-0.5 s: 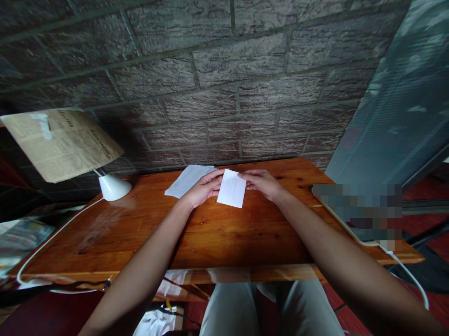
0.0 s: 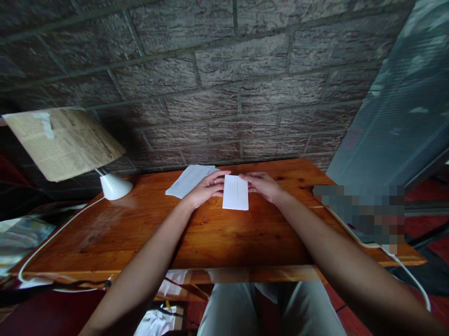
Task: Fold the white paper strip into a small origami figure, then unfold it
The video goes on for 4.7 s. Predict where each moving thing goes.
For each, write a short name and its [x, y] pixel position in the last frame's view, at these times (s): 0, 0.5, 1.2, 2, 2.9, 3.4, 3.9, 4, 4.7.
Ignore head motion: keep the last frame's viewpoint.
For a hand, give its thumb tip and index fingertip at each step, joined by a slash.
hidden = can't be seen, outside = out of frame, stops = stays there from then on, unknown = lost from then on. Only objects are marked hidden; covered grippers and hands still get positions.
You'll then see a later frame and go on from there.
folded white paper sheet: [236, 192] [228, 185] [229, 192] [226, 193] [230, 186] [227, 192] [231, 186] [232, 187] [228, 177]
left hand: [228, 185]/[231, 172] [229, 180]/[226, 184] [228, 181]/[229, 182] [224, 181]/[227, 176] [225, 181]/[225, 176] [225, 177]/[227, 179] [231, 181]/[230, 170] [236, 186]/[233, 171] [219, 176]/[220, 170]
right hand: [237, 175]/[238, 178] [247, 158]/[233, 175] [238, 179]/[237, 173] [242, 181]/[242, 177] [240, 173]/[240, 168] [235, 178]/[233, 175] [234, 180]/[235, 175] [234, 180]/[235, 175] [241, 170]/[242, 170]

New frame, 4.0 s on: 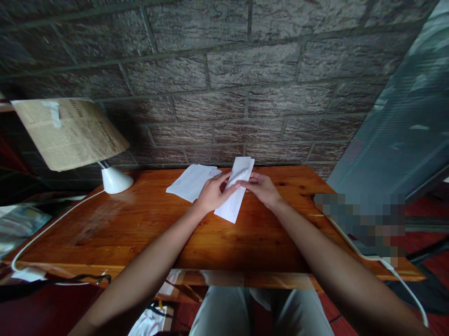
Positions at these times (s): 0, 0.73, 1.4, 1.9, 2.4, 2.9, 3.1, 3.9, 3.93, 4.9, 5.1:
folded white paper sheet: [235, 189] [231, 179] [236, 180] [236, 186] [240, 186] [237, 185] [238, 184] [235, 197] [234, 198] [237, 186] [239, 191]
left hand: [239, 189]/[236, 174] [223, 177]/[224, 171] [225, 178]/[225, 174] [221, 179]/[216, 179] [221, 179]/[216, 181] [219, 177]/[216, 179] [220, 177]/[216, 180] [226, 177]/[229, 176] [228, 180]/[230, 179] [227, 176]/[232, 173] [233, 182]/[231, 172]
right hand: [237, 182]/[239, 178] [245, 173]/[246, 173] [243, 179]/[241, 177] [249, 177]/[252, 177] [252, 170]/[253, 171] [250, 174]/[252, 174] [251, 173]/[252, 175] [244, 178]/[246, 183] [243, 178]/[244, 184] [240, 179]/[238, 176] [241, 174]/[235, 181]

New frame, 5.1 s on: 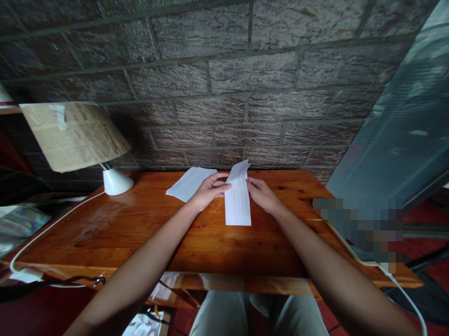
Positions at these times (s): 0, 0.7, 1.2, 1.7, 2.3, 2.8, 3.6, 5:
folded white paper sheet: [238, 194] [241, 180] [249, 172] [228, 193] [225, 200] [223, 203] [224, 210] [248, 222]
left hand: [232, 186]/[230, 176] [234, 187]/[236, 188] [234, 190]/[234, 191] [226, 182]/[227, 182] [228, 186]/[228, 187] [228, 184]/[228, 187] [231, 188]/[233, 185] [239, 192]/[241, 189]
right hand: [240, 177]/[234, 185] [242, 177]/[241, 175] [252, 170]/[252, 172] [237, 190]/[236, 186] [241, 185]/[239, 180] [241, 189]/[237, 185] [238, 185]/[237, 179] [237, 183]/[236, 182]

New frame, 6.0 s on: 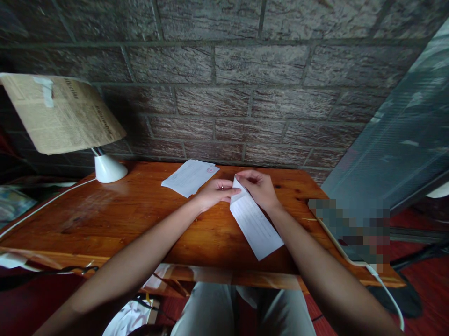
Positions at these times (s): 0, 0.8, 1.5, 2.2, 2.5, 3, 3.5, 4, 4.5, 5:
folded white paper sheet: [253, 220] [239, 215] [239, 215] [237, 214] [236, 214] [237, 214] [238, 210] [240, 202] [240, 197] [236, 213]
left hand: [242, 192]/[243, 191] [232, 175]/[230, 179] [229, 174]/[230, 176] [229, 175]/[227, 173] [229, 174]/[227, 173] [226, 168]/[223, 176] [231, 179]/[231, 179] [232, 183]/[233, 184] [232, 181]/[232, 181] [231, 176]/[231, 179]
right hand: [236, 177]/[236, 176] [230, 191]/[226, 190] [228, 191]/[226, 191] [228, 193]/[225, 192] [227, 193]/[224, 192] [226, 193]/[225, 193] [231, 187]/[228, 186] [236, 180]/[234, 178] [240, 175]/[239, 174] [230, 189]/[227, 187]

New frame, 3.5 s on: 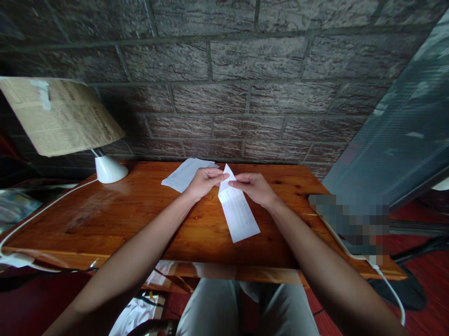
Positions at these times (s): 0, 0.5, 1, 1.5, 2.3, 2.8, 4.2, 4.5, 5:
folded white paper sheet: [236, 206] [238, 199] [239, 194] [234, 209] [235, 214] [237, 199] [235, 190] [233, 190] [231, 187]
right hand: [228, 184]/[227, 183] [234, 176]/[232, 175] [238, 171]/[237, 171] [228, 186]/[225, 184] [225, 190]/[226, 189] [233, 179]/[234, 176] [238, 170]/[238, 169] [238, 170]/[238, 169] [236, 171]/[235, 170]

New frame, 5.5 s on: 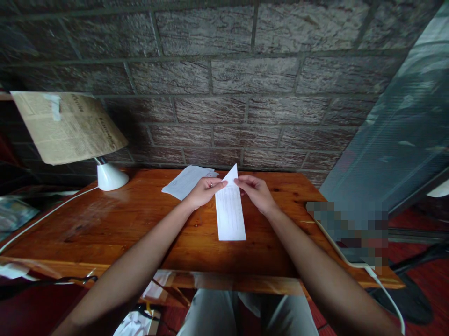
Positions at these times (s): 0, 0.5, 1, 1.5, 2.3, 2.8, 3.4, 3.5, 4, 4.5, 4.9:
folded white paper sheet: [229, 206] [229, 220] [225, 187] [219, 178] [232, 230] [242, 206] [234, 206] [224, 209] [221, 207] [223, 208] [224, 210]
left hand: [228, 183]/[231, 189] [236, 190]/[234, 199] [216, 171]/[213, 173] [221, 175]/[220, 172] [235, 195]/[238, 196] [228, 184]/[229, 182] [223, 177]/[222, 176] [224, 177]/[223, 176] [228, 179]/[229, 178] stops
right hand: [235, 180]/[234, 181] [239, 176]/[236, 179] [232, 188]/[230, 186] [235, 181]/[236, 174] [234, 200]/[234, 204] [234, 185]/[231, 182] [235, 184]/[230, 182] [235, 182]/[230, 183] [229, 189]/[232, 185] stops

